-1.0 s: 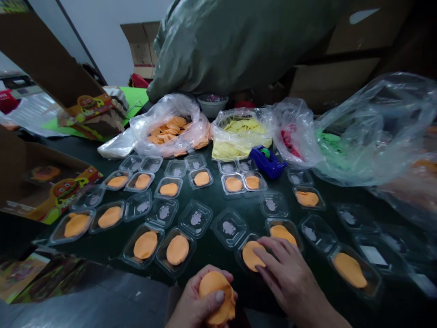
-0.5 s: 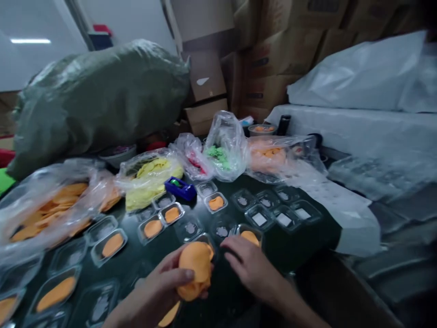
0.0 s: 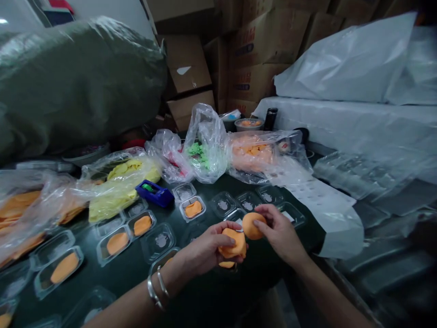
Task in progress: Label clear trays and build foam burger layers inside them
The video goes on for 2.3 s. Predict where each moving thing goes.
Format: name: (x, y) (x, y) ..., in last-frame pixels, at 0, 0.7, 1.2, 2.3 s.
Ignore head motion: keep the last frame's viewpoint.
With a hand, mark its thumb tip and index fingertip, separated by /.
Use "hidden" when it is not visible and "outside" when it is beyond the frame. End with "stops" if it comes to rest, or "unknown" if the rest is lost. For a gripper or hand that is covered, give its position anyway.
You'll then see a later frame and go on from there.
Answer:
stack of orange foam discs: (232, 243) (241, 251) (254, 237) (282, 221)
orange foam disc: (253, 225) (240, 221) stops
orange foam disc: hidden (243, 240) (268, 221) hidden
left hand: (238, 246)/(241, 231) (252, 250)/(248, 237) (259, 238)/(256, 221) (284, 216)/(277, 217)
right hand: (255, 221)/(255, 213) (254, 245)/(257, 245) (272, 216)/(270, 215) (324, 206)/(321, 210)

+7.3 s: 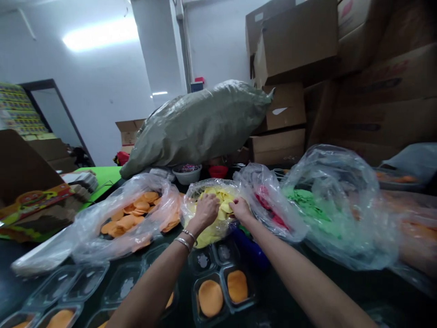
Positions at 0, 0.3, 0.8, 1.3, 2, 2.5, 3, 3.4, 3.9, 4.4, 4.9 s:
yellow foam disc: (227, 208) (231, 208) (246, 211) (252, 229) outside hidden outside hidden hidden hidden hidden
left hand: (218, 206)/(217, 208) (220, 213)/(220, 211) (221, 215)/(223, 219) unknown
right hand: (228, 202)/(229, 202) (231, 201)/(232, 203) (246, 207)/(251, 208) (258, 229)/(263, 227) unknown

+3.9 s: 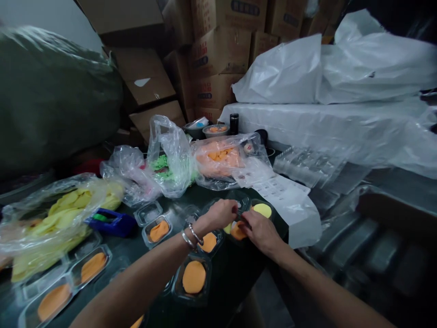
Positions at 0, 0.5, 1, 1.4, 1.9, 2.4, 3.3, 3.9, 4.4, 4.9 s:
yellow foam disc: (227, 227) (223, 227) (216, 230) (223, 226) (226, 221) (228, 226) (233, 223) (233, 226) hidden hidden
left hand: (234, 215)/(236, 215) (229, 216)/(231, 214) (224, 217)/(225, 216) (228, 215)/(231, 214) (224, 234)/(227, 238) unknown
right hand: (245, 225)/(243, 223) (241, 222)/(238, 225) (238, 224)/(238, 225) (244, 216)/(242, 219) (240, 232)/(236, 238) (231, 217)/(230, 219) (237, 215)/(234, 214) (241, 222)/(239, 227) (79, 224)/(83, 229) (53, 232)/(54, 231)

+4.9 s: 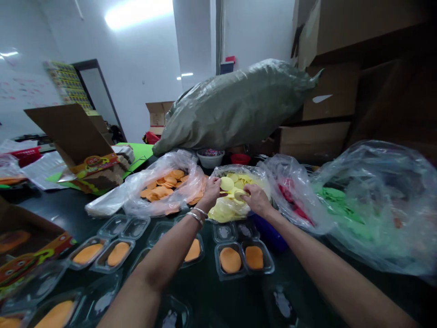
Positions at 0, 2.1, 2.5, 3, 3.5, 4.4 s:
yellow foam disc: (240, 193) outside outside outside outside outside
yellow foam disc: (227, 184) hidden outside outside (433, 309) outside
right hand: (243, 195)/(243, 194) outside outside outside outside outside

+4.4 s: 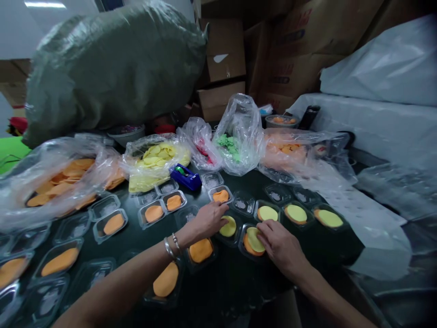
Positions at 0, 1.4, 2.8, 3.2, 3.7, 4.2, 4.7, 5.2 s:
yellow foam disc: (255, 240) (257, 244) (257, 244) (257, 244) hidden hidden hidden (215, 262)
yellow foam disc: (228, 226) (230, 233) (228, 196) (221, 196) (213, 201) stops
left hand: (226, 220)/(227, 212) (228, 235)/(230, 230) (226, 198)/(228, 196) (219, 196)/(220, 198) (200, 184)/(205, 184) (155, 169)/(159, 160) (138, 160)/(140, 159) (173, 187)/(167, 189)
right hand: (260, 234)/(256, 235) (250, 258)/(253, 243) (252, 262)/(253, 241) (253, 266)/(256, 246) (223, 223)/(217, 207) (156, 165)/(158, 169) (156, 155)/(158, 157) (163, 184)/(169, 186)

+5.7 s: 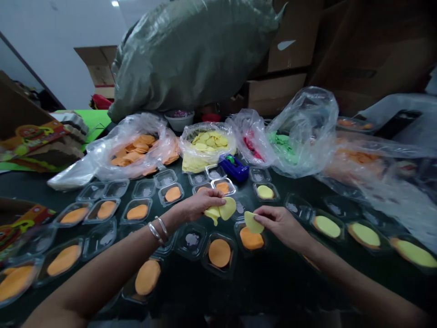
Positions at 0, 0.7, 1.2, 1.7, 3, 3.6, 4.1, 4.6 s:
yellow foam disc: (253, 221) (249, 240) (249, 240) (249, 240) (249, 240) (249, 240) (249, 240) hidden
yellow foam disc: (227, 208) (227, 182) (228, 184) stops
yellow foam disc: (214, 211) (202, 196) (198, 190) (202, 192) (205, 194) (208, 196) (205, 195) (204, 197)
yellow foam disc: (212, 217) (200, 201) (192, 192) (186, 185) (186, 194) (187, 195) (188, 192) (214, 239)
left hand: (229, 204)/(224, 202) (209, 191)/(209, 190) (198, 189)/(204, 180) (182, 182)/(185, 177) (183, 191)/(188, 188) (184, 191)/(190, 188) (185, 189)/(190, 186) (210, 232)/(212, 227)
right hand: (255, 217)/(253, 223) (228, 182)/(226, 182) (203, 188)/(201, 184) (205, 190)/(204, 189) (206, 190)/(205, 189) (211, 197)/(207, 196) (207, 197)/(207, 198) (218, 232)/(219, 229)

